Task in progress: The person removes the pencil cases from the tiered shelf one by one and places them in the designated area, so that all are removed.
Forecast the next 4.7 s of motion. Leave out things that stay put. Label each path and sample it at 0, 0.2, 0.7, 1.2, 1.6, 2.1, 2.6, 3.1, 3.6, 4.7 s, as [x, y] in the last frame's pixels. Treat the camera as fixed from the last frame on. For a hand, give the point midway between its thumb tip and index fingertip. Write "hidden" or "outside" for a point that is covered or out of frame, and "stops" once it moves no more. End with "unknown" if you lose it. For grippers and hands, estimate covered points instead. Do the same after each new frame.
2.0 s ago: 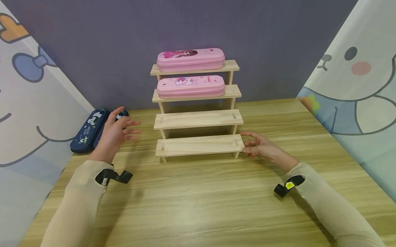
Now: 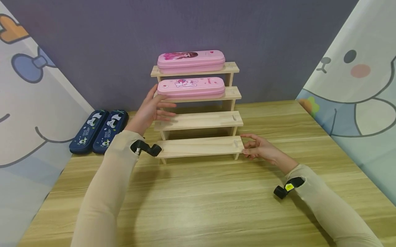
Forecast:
pink pencil case with bunny print: [191, 86] [194, 87] [203, 89] [205, 91] [205, 92] [207, 93] [208, 94] [206, 95] [200, 97] [178, 101]
left hand: [160, 86] [161, 87] [169, 92] [172, 90] [176, 91] [180, 96] [182, 97] [182, 103] [177, 108] [151, 116]

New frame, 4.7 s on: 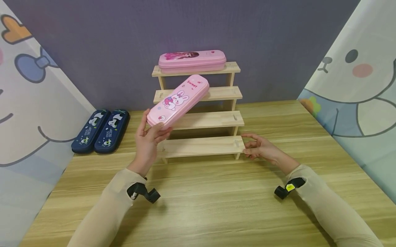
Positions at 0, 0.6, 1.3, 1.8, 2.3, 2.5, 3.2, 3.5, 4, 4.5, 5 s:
pink pencil case with bunny print: [179, 101] [162, 102] [145, 104] [134, 104] [130, 105] [129, 107] [129, 112] [133, 118] [134, 125] [133, 127] [130, 127]
left hand: [153, 116] [134, 117] [117, 121] [105, 123] [101, 125] [100, 126] [107, 130] [113, 133] [115, 139] [114, 141] [112, 141]

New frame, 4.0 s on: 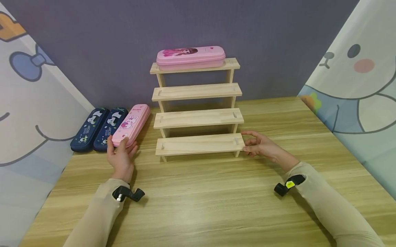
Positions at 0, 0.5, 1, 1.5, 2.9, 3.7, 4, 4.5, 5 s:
left hand: [113, 138] [113, 140] [111, 140] [113, 141] [112, 143] [122, 110] [130, 101] [135, 84] [142, 69]

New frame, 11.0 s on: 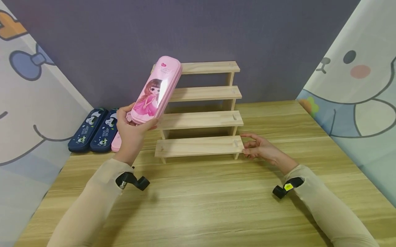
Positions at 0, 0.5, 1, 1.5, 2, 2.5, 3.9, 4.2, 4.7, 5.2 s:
pink pencil case with girl print: [157, 90] [143, 96] [132, 101] [126, 105] [128, 110] [132, 115] [140, 128] [141, 131] [141, 133] [143, 128]
left hand: [142, 109] [129, 116] [118, 122] [114, 126] [116, 130] [120, 134] [129, 142] stops

